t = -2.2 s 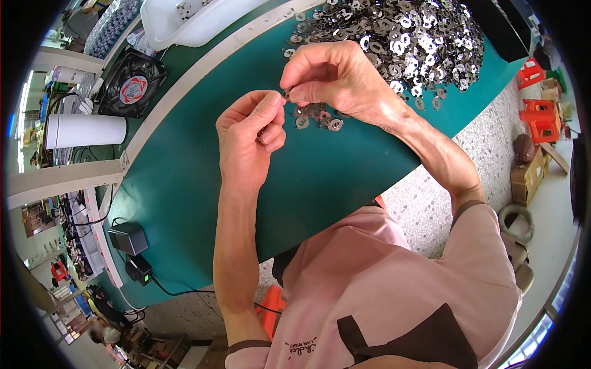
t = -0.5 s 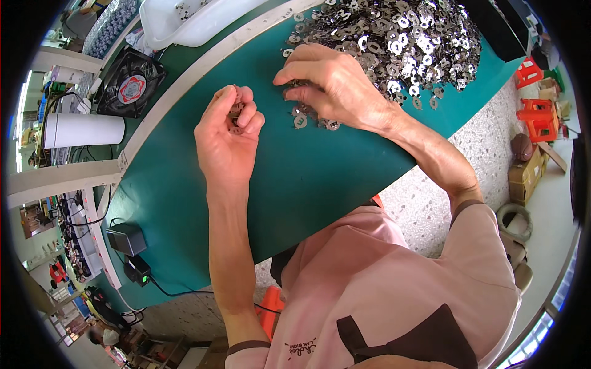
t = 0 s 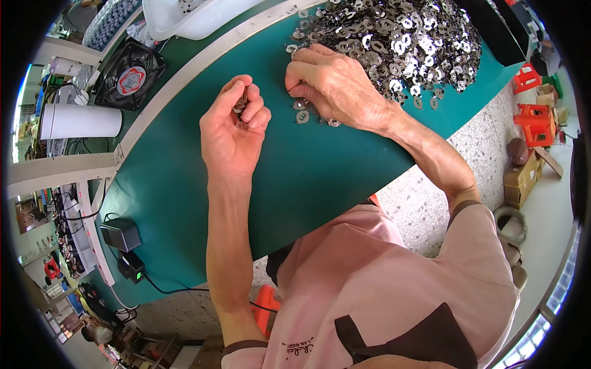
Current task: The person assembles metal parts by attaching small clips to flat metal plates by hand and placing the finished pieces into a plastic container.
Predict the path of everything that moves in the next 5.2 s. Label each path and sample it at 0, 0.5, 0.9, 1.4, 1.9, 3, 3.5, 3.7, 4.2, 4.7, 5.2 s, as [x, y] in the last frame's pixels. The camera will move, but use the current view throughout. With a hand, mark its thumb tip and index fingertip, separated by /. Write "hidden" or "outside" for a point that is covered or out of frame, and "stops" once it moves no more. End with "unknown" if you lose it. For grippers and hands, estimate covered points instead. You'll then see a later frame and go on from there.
bunch of small metal plates: [241, 108] [243, 108] [248, 121] [254, 126] [251, 107] [255, 118] [248, 106] stops
flat metal plate with clip: hidden hidden [290, 82] [276, 80] [282, 82] [272, 86] hidden hidden hidden hidden hidden
flat metal plate with clip: [302, 116] [302, 116] [302, 116] [302, 116] [302, 116] [302, 116] [301, 105] [301, 99] [300, 86] [297, 84] [287, 82]
left hand: [237, 85]/[245, 81] [238, 83]/[247, 85] [257, 84]/[263, 83] [271, 87]/[280, 84] [278, 90]/[281, 84] [260, 86]/[270, 86] [239, 83]/[247, 96] [248, 86]/[256, 85] [279, 90]/[280, 83] [283, 93]/[282, 87] [275, 90]/[275, 84]
right hand: [302, 91]/[301, 87] [298, 80]/[294, 75] [297, 71]/[287, 67] [295, 83]/[284, 71] [296, 83]/[291, 77] [298, 101]/[291, 89] [312, 114]/[310, 107] [308, 98]/[307, 94] [300, 73]/[298, 67] [296, 71]/[290, 68] [295, 75]/[289, 72]

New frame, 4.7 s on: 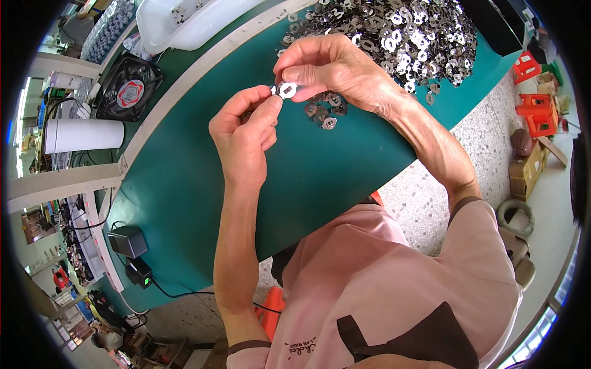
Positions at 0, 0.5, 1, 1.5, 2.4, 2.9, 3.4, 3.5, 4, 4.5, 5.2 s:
bunch of small metal plates: [243, 116] [242, 115] [247, 120] [244, 119] [248, 125] [250, 120] [249, 125] [248, 127] [246, 120] [244, 113] [257, 125]
flat metal plate with clip: [287, 89] [277, 88] [280, 87] [279, 86] [282, 83] [277, 86] [277, 88] [278, 85] [277, 93] [248, 89] hidden
flat metal plate with clip: [275, 90] [267, 89] [276, 91] [270, 90] [259, 91] [256, 93] [253, 94] [257, 95] hidden hidden hidden
flat metal plate with clip: hidden hidden [294, 119] [294, 119] [294, 119] [294, 119] [294, 119] [294, 119] [294, 119] [290, 108] [285, 93]
left hand: [276, 98]/[274, 93] [267, 96]/[268, 90] [276, 101]/[272, 91] [273, 97]/[270, 90] [253, 94]/[263, 93] [246, 96]/[256, 95] [253, 97]/[260, 87] [254, 96]/[260, 83] [268, 95]/[274, 94] [239, 92]/[248, 92] [257, 98]/[264, 89]
right hand: [286, 76]/[281, 73] [285, 80]/[279, 78] [288, 89]/[280, 79] [288, 83]/[280, 76] [287, 82]/[278, 75] [285, 92]/[276, 79] [287, 92]/[278, 78] [288, 90]/[279, 78] [284, 94]/[277, 86] [304, 130]/[294, 119] [295, 97]/[288, 93]

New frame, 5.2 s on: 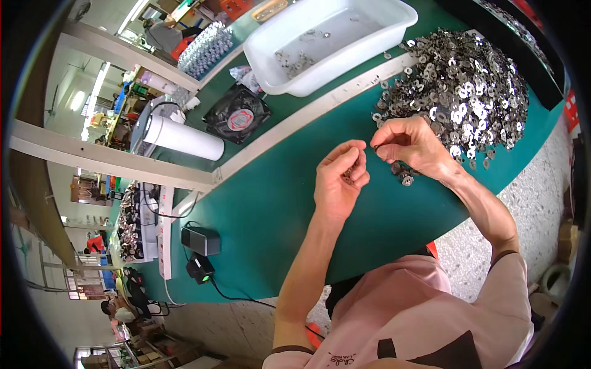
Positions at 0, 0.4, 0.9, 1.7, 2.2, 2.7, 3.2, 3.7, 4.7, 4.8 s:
flat metal plate with clip: hidden hidden hidden hidden hidden [370, 143] [376, 146] [375, 148] [362, 145] [353, 145]
left hand: [353, 149]/[359, 143] [362, 149]/[367, 150] [364, 151]/[365, 149] [367, 152]/[366, 148] [342, 143]/[350, 148] [341, 143]/[348, 146] [355, 145]/[362, 144] [370, 153]/[372, 153] [352, 143]/[359, 147] [341, 142]/[348, 147]
right hand: [382, 153]/[377, 149] [375, 149]/[371, 143] [377, 159]/[370, 143] [377, 150]/[373, 144] [386, 152]/[380, 140] [385, 150]/[384, 145] [381, 139]/[376, 138] [378, 142]/[374, 140] [373, 152]/[371, 145] [375, 145]/[373, 139]

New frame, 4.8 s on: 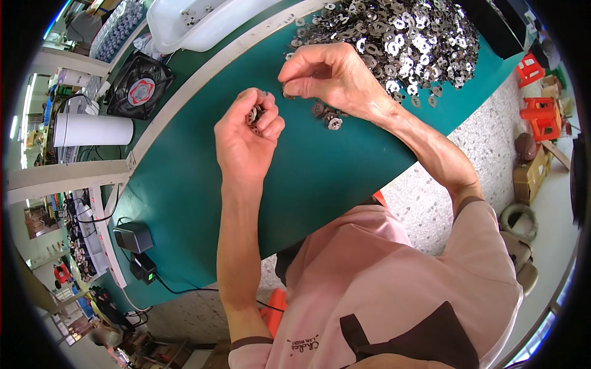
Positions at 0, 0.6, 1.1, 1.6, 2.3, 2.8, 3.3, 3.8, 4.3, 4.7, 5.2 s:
bunch of small metal plates: [253, 118] [241, 118] [253, 127] [253, 122] [253, 116] [259, 132] [257, 132] [253, 129] [253, 132] [253, 130] [258, 110]
flat metal plate with clip: hidden [289, 92] [280, 86] [272, 92] [255, 101] hidden hidden hidden hidden hidden hidden
flat metal plate with clip: hidden hidden hidden hidden hidden [282, 86] [271, 92] [260, 93] [264, 93] [263, 92] hidden
left hand: [249, 94]/[257, 97] [239, 93]/[243, 90] [262, 95]/[264, 91] [266, 93]/[266, 92] [242, 95]/[251, 99] [269, 98]/[274, 92] [268, 95]/[272, 93] [257, 97]/[261, 95] [261, 98]/[266, 88] [262, 94]/[268, 85] [282, 99]/[279, 89]
right hand: [292, 90]/[289, 83] [300, 90]/[290, 85] [289, 87]/[275, 79] [285, 91]/[275, 85] [295, 84]/[289, 79] [286, 81]/[278, 80] [295, 90]/[286, 83] [316, 98]/[309, 92] [309, 98]/[307, 95] [292, 79]/[294, 85] [288, 76]/[289, 84]

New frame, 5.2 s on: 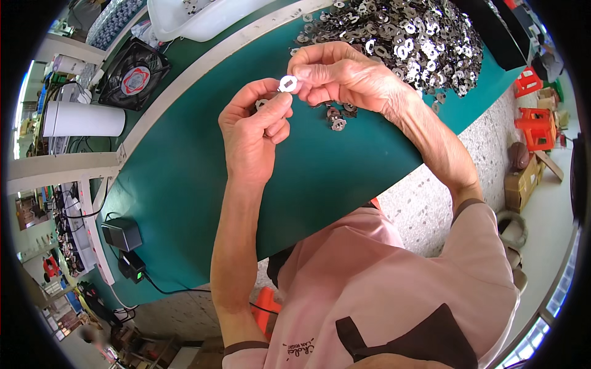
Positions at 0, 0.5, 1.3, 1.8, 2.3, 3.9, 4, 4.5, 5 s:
bunch of small metal plates: [260, 105] [258, 109] [254, 118] [254, 116] [253, 121] [262, 119] [256, 121] [254, 116] [253, 110]
flat metal plate with clip: [288, 84] [288, 88] [269, 87] hidden hidden hidden hidden hidden hidden
flat metal plate with clip: hidden hidden hidden hidden [295, 90] [274, 100] hidden hidden hidden
flat metal plate with clip: [338, 124] [338, 124] [338, 124] [338, 124] [338, 124] hidden [314, 109] [298, 85] [290, 82]
left hand: [287, 95]/[284, 85] [289, 94]/[284, 85] [255, 87]/[264, 89] [246, 91]/[255, 97] [253, 95]/[261, 86] [261, 91]/[270, 94] [258, 94]/[264, 94] [279, 93]/[283, 87] [280, 93]/[277, 90]
right hand: [295, 72]/[295, 80] [295, 79]/[289, 80] [317, 102]/[308, 88] [316, 104]/[312, 99] [304, 83]/[300, 83] [318, 118]/[315, 111] [304, 106]/[306, 103] [302, 72]/[299, 75] [299, 78]/[296, 77]

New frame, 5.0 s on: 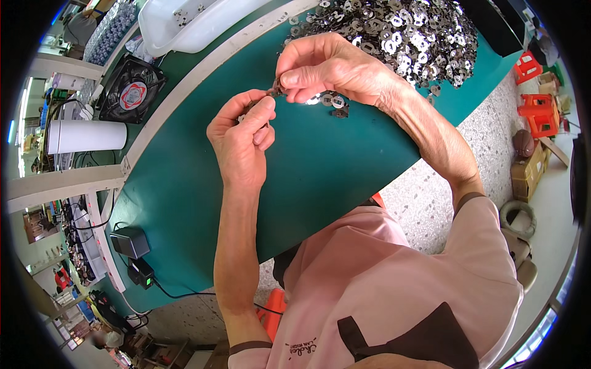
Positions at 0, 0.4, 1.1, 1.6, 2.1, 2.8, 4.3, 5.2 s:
bunch of small metal plates: [244, 118] [244, 115] [235, 116] [236, 117] [238, 117] [237, 114] [252, 116] [254, 110]
left hand: [269, 99]/[266, 97] [268, 99]/[265, 97] [256, 97]/[253, 97] [259, 100]/[256, 98] [260, 99]/[256, 98] [258, 97]/[255, 91] [273, 104]/[270, 98] [271, 99]/[268, 95]
right hand: [284, 83]/[282, 82] [279, 88]/[280, 88] [278, 92]/[275, 91] [280, 90]/[275, 91] [281, 93]/[275, 94] [284, 92]/[277, 89] [285, 90]/[282, 82] [283, 87]/[277, 80]

